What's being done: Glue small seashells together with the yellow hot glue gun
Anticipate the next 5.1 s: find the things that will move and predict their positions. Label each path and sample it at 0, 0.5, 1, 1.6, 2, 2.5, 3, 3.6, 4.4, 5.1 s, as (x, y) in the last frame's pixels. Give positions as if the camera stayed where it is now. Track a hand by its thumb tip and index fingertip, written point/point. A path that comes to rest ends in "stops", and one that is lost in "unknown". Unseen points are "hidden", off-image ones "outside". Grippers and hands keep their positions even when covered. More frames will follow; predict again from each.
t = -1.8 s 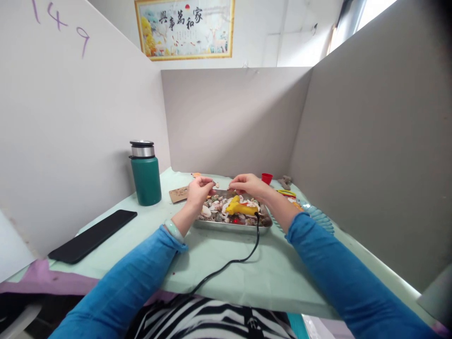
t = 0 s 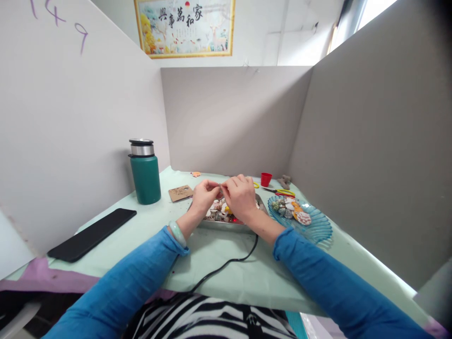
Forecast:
small glued seashell cluster: (220, 187) (220, 188) (220, 187) (224, 188) (227, 190) stops
left hand: (221, 189)/(218, 187) (219, 190)/(218, 188) (219, 190)/(219, 188) (222, 188)/(217, 186) (226, 190)/(222, 187) (228, 192)/(224, 190) (226, 193)/(223, 191) (229, 194)/(227, 192) stops
right hand: (224, 186)/(225, 189) (224, 186)/(226, 190) (224, 186)/(226, 190) (236, 187)/(235, 189) (229, 190)/(230, 192) stops

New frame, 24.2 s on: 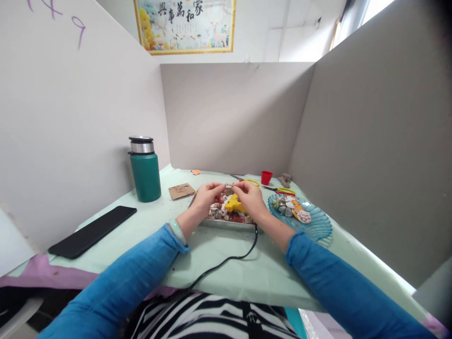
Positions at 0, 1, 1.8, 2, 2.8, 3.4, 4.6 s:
yellow hot glue gun: (237, 204) (237, 204) (237, 204) (237, 204) (237, 204) (237, 204) (250, 184)
small glued seashell cluster: (229, 186) (229, 187) (295, 197) (297, 198) (299, 202) hidden hidden
left hand: (226, 186)/(224, 188) (228, 188)/(225, 189) (230, 188)/(226, 190) (231, 189)/(227, 191) (231, 189)/(227, 191) (223, 182)/(223, 184) (223, 204)/(231, 205)
right hand: (234, 187)/(233, 189) (234, 187)/(235, 191) (295, 197)/(297, 199) (299, 198)/(300, 199) (304, 204)/(302, 204) (265, 193)/(264, 199) (244, 191)/(249, 194)

